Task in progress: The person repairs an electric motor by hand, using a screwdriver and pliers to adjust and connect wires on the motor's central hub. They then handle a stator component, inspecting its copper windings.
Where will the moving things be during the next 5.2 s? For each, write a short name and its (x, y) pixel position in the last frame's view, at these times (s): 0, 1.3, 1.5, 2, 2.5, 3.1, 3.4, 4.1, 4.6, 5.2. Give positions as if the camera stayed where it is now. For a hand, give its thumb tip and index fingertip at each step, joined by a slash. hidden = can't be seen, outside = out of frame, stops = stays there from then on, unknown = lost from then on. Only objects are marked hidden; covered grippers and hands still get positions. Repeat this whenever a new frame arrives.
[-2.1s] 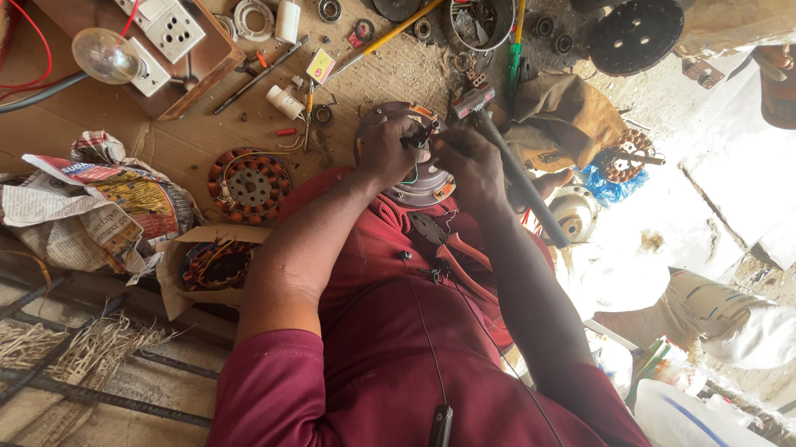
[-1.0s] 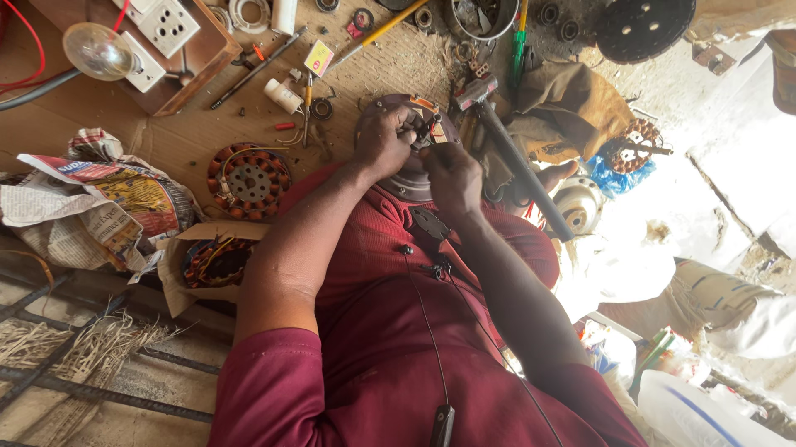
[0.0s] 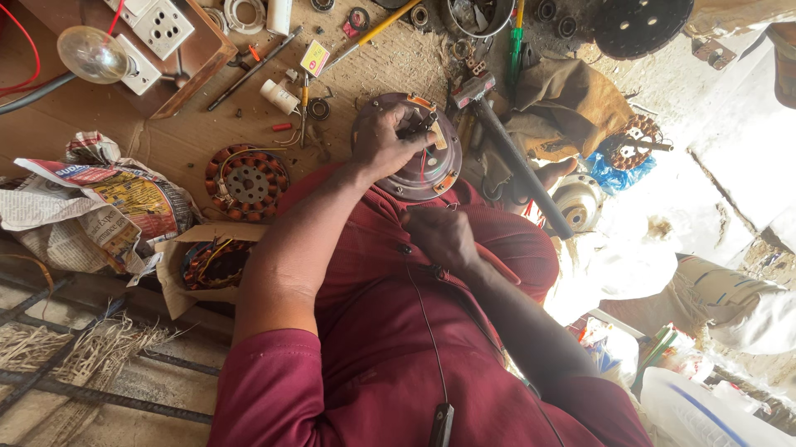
white capacitor with bracket and wires: (281, 96) (281, 96) (281, 96) (281, 96) (281, 96) (277, 85) (279, 89) (397, 157) (443, 183) (454, 167)
left hand: (431, 137)/(422, 123) (379, 185)/(375, 183) (299, 145)/(287, 150) (242, 106)/(239, 100) (373, 170)/(371, 165) (295, 84)/(254, 73) (297, 91)/(280, 73) (410, 176)/(392, 145) (459, 190)/(442, 142) (434, 178)/(431, 167)
right hand: (404, 220)/(404, 223) (419, 111)/(419, 98) (424, 113)/(425, 101) (428, 114)/(428, 100) (388, 183)/(382, 169) (477, 183)/(479, 163) (486, 207)/(481, 198) (470, 200)/(468, 190) (444, 219)/(468, 167) (498, 193)/(492, 179)

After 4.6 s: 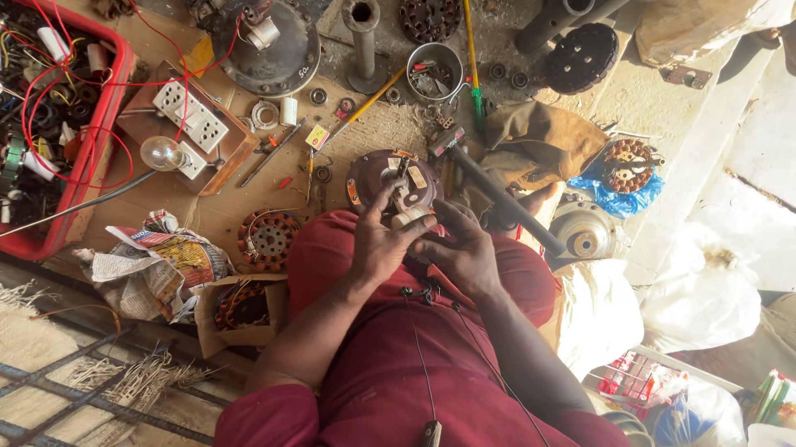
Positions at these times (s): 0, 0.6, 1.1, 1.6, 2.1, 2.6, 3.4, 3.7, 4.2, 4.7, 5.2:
white capacitor with bracket and wires: (412, 216) (423, 202) (437, 189) (435, 199) (425, 185) (496, 186) (425, 177) (419, 170) (418, 165) (418, 164) (421, 156)
left hand: (428, 220)/(408, 184) (408, 215)/(404, 206) (422, 220)/(425, 206) (421, 225)/(425, 213) (415, 206)/(422, 196) (409, 157)/(413, 146) (418, 158)/(409, 153) (419, 157)/(409, 152) (420, 161)/(409, 151) (420, 157)/(410, 151) (405, 174)/(400, 162)
right hand: (417, 246)/(432, 200) (469, 220)/(463, 209) (448, 217)/(457, 208) (434, 220)/(454, 200) (420, 210)/(433, 187) (502, 202)/(503, 186) (420, 196)/(433, 174) (410, 181)/(428, 163) (408, 181)/(427, 164) (408, 181)/(425, 167) (411, 174)/(429, 159)

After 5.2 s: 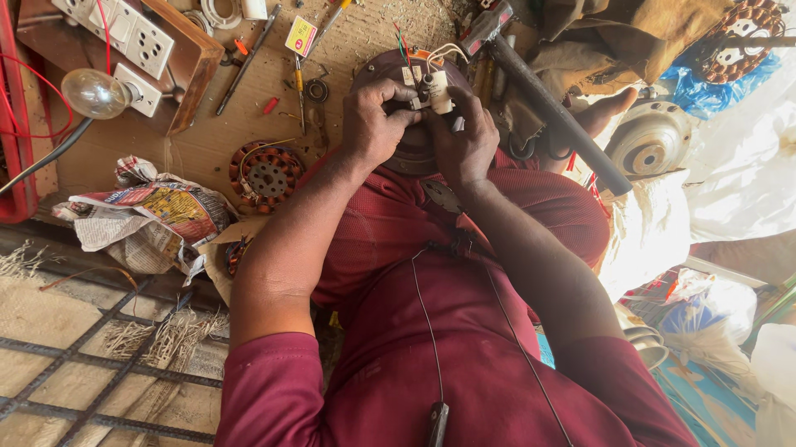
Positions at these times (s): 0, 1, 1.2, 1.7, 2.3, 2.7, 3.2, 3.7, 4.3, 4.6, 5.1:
small yellow-handled screwdriver: hidden hidden hidden (520, 112) (451, 149) stops
right hand: (428, 113)/(452, 91) (479, 87)/(495, 86) (481, 75)/(494, 74) (518, 131)/(511, 124) (456, 166)/(460, 146) (452, 164)/(456, 146) (448, 148)/(457, 134) (455, 142)/(446, 156) (451, 140)/(445, 157) (457, 143)/(452, 160) (446, 162)/(454, 141)

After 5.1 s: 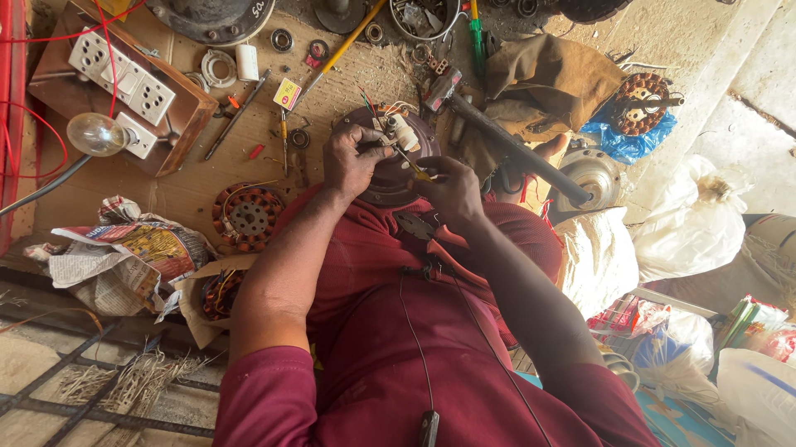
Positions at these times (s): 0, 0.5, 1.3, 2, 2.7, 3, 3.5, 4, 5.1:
round maroon fan motor: (386, 154) (383, 150) (383, 146) (393, 142) (413, 135) (454, 140) (439, 131) (438, 127) (414, 150)
white capacitor with bracket and wires: (403, 133) (400, 128) (401, 123) (411, 122) (426, 116) (459, 115) (445, 105) (446, 110) (413, 145)
small yellow-handled screwdriver: (417, 170) (414, 163) (417, 167) (419, 155) hidden hidden hidden (467, 142) (547, 164)
left hand: (388, 149)/(379, 138) (390, 151)/(381, 131) (388, 136)/(383, 124) (395, 132)/(388, 126) (417, 134)/(405, 123) (451, 130)/(447, 109) (438, 126)/(421, 113) (430, 126)/(431, 101) (400, 122)/(405, 93)
right hand: (415, 181)/(421, 164) (423, 163)/(424, 158) (423, 157)/(415, 160) (420, 160)/(423, 154) (429, 151)/(431, 154) (464, 164)/(461, 152) (462, 154)/(465, 146) (462, 145)/(465, 138) (530, 174)/(533, 167)

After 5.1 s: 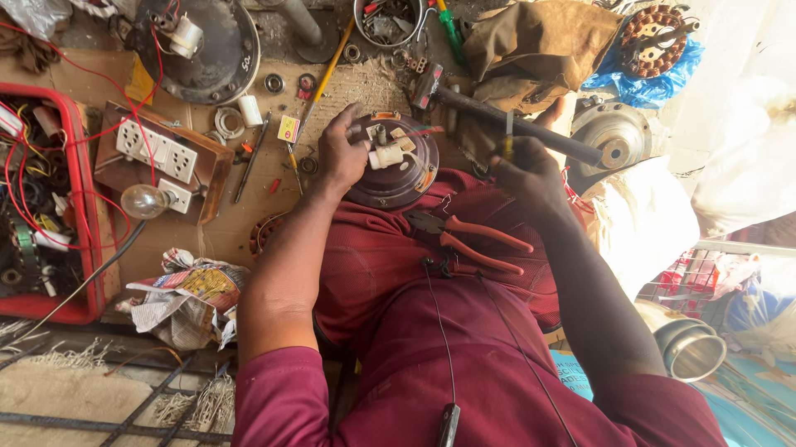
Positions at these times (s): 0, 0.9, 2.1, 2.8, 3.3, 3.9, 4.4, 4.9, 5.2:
round maroon fan motor: (388, 160) (379, 163) (366, 171) (367, 175) (369, 184) (364, 188) (365, 188) (365, 183) (367, 178)
red-handled pliers: (456, 235) (456, 235) (456, 235) (454, 248) (525, 201) (474, 167) (458, 172) (454, 179) (444, 183)
white capacitor with bracket and wires: (387, 156) (371, 154) (353, 148) (353, 148) (356, 151) (354, 157) (354, 156) (355, 158) (357, 149)
small yellow-handled screwdriver: (507, 144) (414, 155) (435, 139) (450, 159) stops
left hand: (368, 138)/(366, 110) (368, 136)/(370, 127) (399, 165)/(401, 156) (391, 160)/(392, 152) (394, 152)/(399, 148) (389, 155)/(394, 153) (391, 157)/(396, 155) (390, 160)/(399, 167) (388, 159)/(393, 173)
right hand: (494, 158)/(500, 149) (408, 170)/(414, 170) (427, 150)/(430, 162) (433, 258)/(461, 251) (517, 266)/(493, 222) (453, 213)/(452, 209) (457, 222)/(454, 211) (441, 220)/(444, 212) (447, 243)/(428, 235)

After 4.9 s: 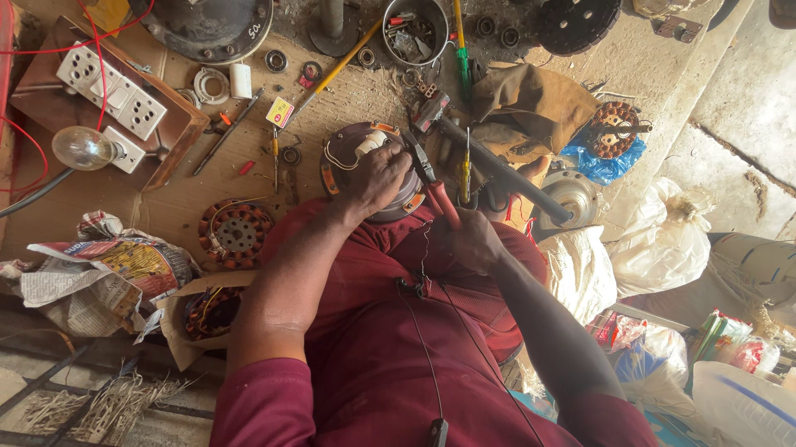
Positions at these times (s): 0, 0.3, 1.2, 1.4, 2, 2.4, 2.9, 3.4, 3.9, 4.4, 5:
round maroon fan motor: (373, 170) (378, 165) (383, 171) (382, 171) (382, 172) (381, 169) (381, 169) (380, 170) (380, 164) (381, 165) (386, 160)
red-handled pliers: (437, 191) (431, 191) (447, 185) (440, 186) (441, 189) (440, 186) (440, 185) (439, 184) (433, 189) (439, 186) (476, 182)
white capacitor with bracket and wires: (371, 143) (376, 134) (378, 141) (377, 141) (384, 141) (383, 136) (384, 135) (383, 136) (384, 133) (380, 133) (387, 132)
left hand: (406, 154)/(411, 163) (404, 152)/(405, 168) (413, 158)/(418, 165) (414, 156)/(418, 162) (416, 158)/(416, 162) (416, 151)/(418, 155) (417, 151)/(420, 155) (415, 154)/(418, 155) (408, 152)/(410, 165) (397, 146)/(401, 147) (321, 126)/(316, 107)
right hand: (438, 225)/(439, 218) (445, 249)/(426, 236) (454, 236)/(448, 220) (455, 236)/(449, 222) (446, 220)/(446, 212) (439, 227)/(433, 216) (437, 222)/(435, 215) (441, 236)/(437, 229) (445, 245)/(432, 238) (453, 239)/(442, 219) (477, 226)/(469, 201)

